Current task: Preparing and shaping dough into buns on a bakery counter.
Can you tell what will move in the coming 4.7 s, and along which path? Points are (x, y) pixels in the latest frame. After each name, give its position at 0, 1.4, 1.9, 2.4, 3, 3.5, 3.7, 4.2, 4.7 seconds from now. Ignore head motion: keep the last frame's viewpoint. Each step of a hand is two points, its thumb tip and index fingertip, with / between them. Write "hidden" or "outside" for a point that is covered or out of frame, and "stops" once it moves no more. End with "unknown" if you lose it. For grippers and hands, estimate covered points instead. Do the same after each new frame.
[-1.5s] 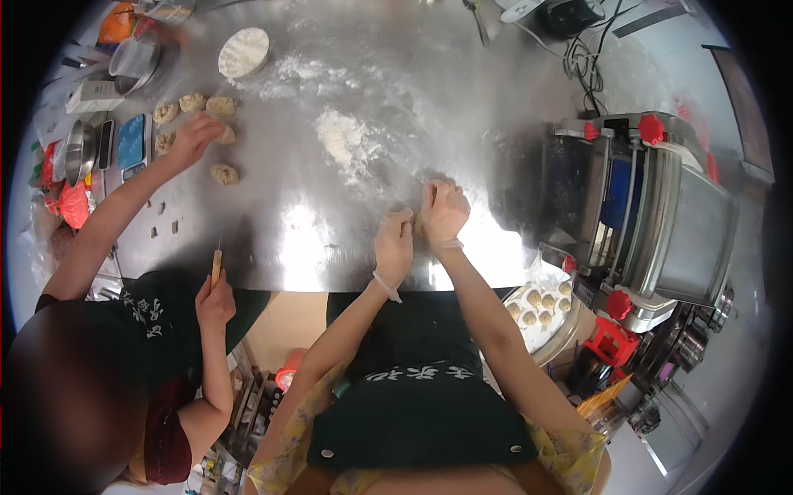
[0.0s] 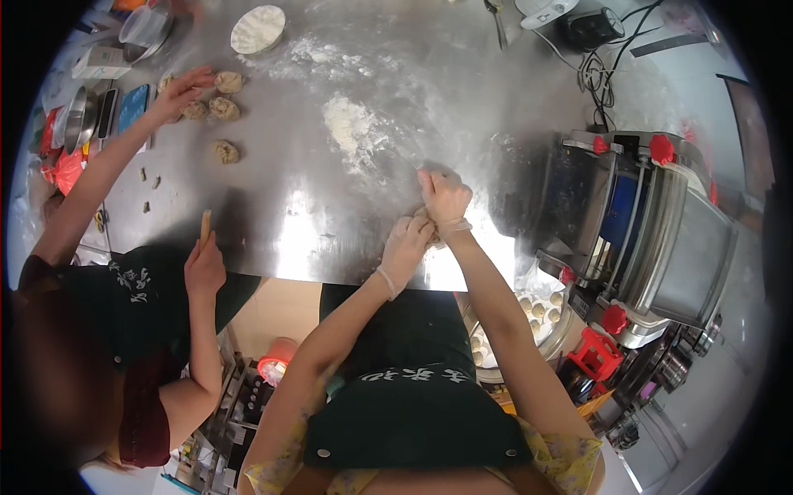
speckled dough ball: (430, 225) (437, 218) (446, 221) (442, 227) (454, 232) (445, 236) (446, 240) (437, 232) (436, 231)
left hand: (430, 240)/(432, 222) (437, 238)/(440, 230) (443, 240)/(448, 230) (435, 242)/(440, 236) (448, 226)/(454, 214) (429, 246)/(437, 238) (442, 235)/(452, 232) (424, 243)/(443, 221) (438, 253)/(436, 238)
right hand: (421, 176)/(431, 182) (444, 196)/(449, 208) (455, 195)/(458, 206) (456, 202)/(462, 207) (479, 213)/(476, 210) (463, 213)/(472, 208) (477, 224)/(466, 223) (455, 217)/(461, 212) (463, 222)/(460, 222)

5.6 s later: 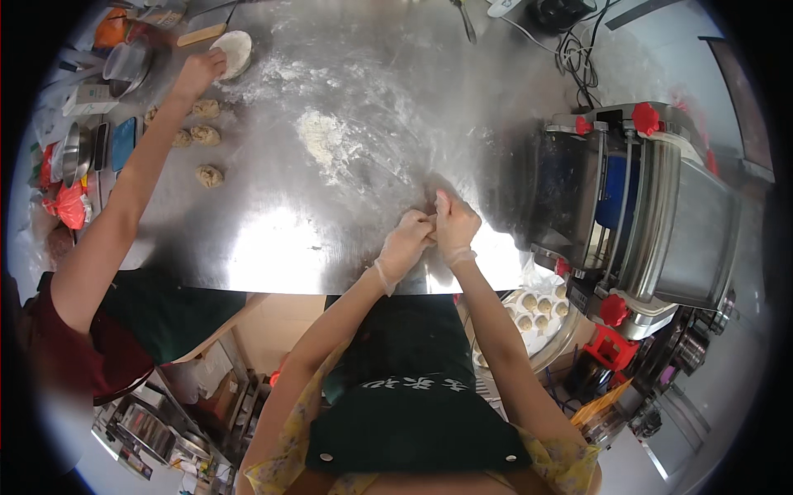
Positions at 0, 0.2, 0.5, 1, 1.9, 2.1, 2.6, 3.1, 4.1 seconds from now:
speckled dough ball: (431, 228) (437, 231) (440, 233) (448, 232) (437, 244) (446, 249) (432, 249) (432, 245) (436, 238)
left hand: (433, 241)/(434, 230) (439, 243)/(444, 231) (439, 243)/(443, 229) (442, 243)/(446, 232) (423, 263)/(432, 251) (441, 252)/(451, 238) (420, 261)/(437, 239) (432, 268)/(434, 255) (436, 251)/(440, 238)
right hand: (439, 193)/(441, 208) (448, 194)/(452, 208) (453, 204)/(454, 217) (462, 206)/(468, 212) (454, 224)/(462, 218) (469, 231)/(468, 230) (450, 232)/(456, 227) (455, 247)/(452, 241) (445, 203)/(448, 220)

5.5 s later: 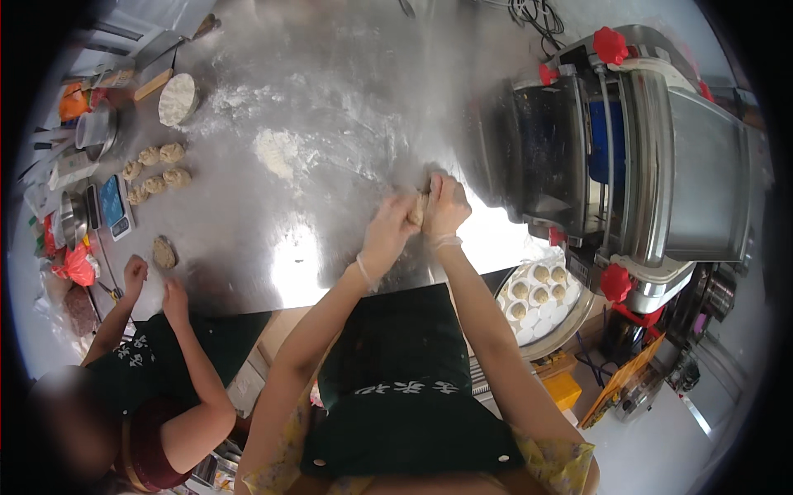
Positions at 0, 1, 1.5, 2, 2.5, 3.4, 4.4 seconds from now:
speckled dough ball: (418, 210) (419, 243) (415, 220) (422, 226) (423, 233) (389, 253) (400, 258)
left hand: (413, 228)/(415, 199) (417, 258)/(426, 228) (416, 231)/(416, 202) (435, 244)/(438, 208) (436, 240)/(414, 199) (413, 265)/(378, 204) (421, 258)/(395, 195)
right hand: (435, 177)/(438, 179) (439, 212)/(440, 221) (434, 192)/(438, 204) (466, 235)/(465, 231) (450, 224)/(434, 192) (430, 230)/(383, 188) (430, 201)/(369, 188)

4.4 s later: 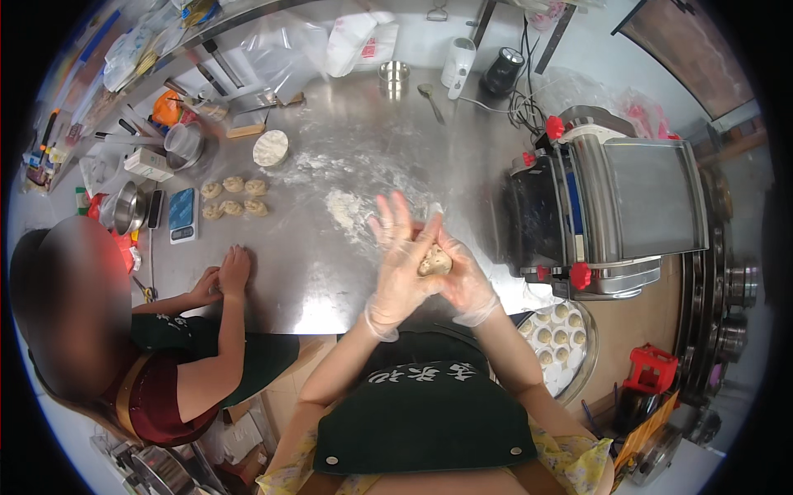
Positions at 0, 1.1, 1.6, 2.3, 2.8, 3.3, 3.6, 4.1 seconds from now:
speckled dough ball: (434, 260) (427, 257) (452, 267) (446, 284) (423, 307) (433, 297) (431, 288) (429, 281)
left hand: (446, 263)/(435, 213) (445, 250)/(429, 213) (451, 246)/(429, 213) (472, 297)/(467, 248) (429, 296)/(434, 273) (404, 292)/(394, 264) unknown
right hand: (453, 223)/(416, 220) (442, 228)/(406, 221) (462, 238)/(429, 225) (459, 254)/(424, 247) (453, 289)/(426, 272) (417, 279)/(442, 257) (458, 281)/(455, 271) (436, 288)/(440, 266)

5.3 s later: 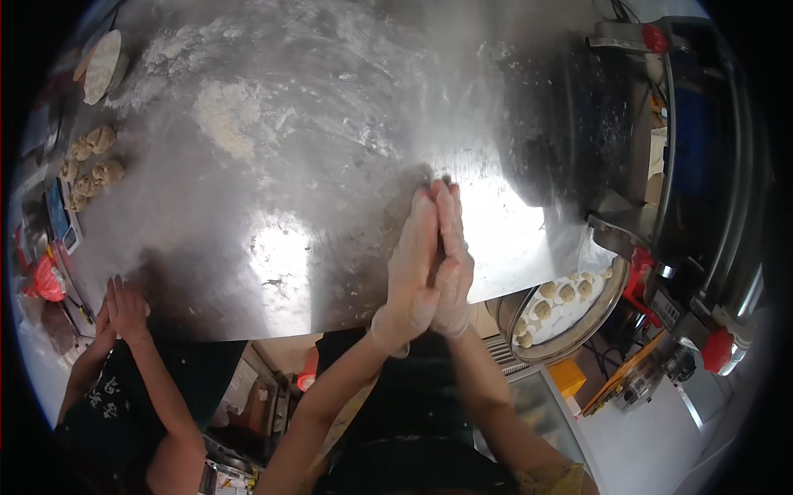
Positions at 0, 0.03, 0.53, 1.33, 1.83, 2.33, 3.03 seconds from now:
speckled dough ball: (436, 256) (437, 260) (425, 257) (433, 265) (424, 273) (440, 268) (441, 266)
left hand: (440, 282)/(420, 199) (443, 285)/(423, 207) (417, 264)/(403, 174) (435, 285)/(426, 205) unknown
right hand: (456, 274)/(451, 193) (457, 276)/(450, 188) (448, 277)/(444, 208) (453, 256)/(449, 191) (448, 272)/(445, 202) (472, 265)/(467, 199) (480, 257)/(471, 191)

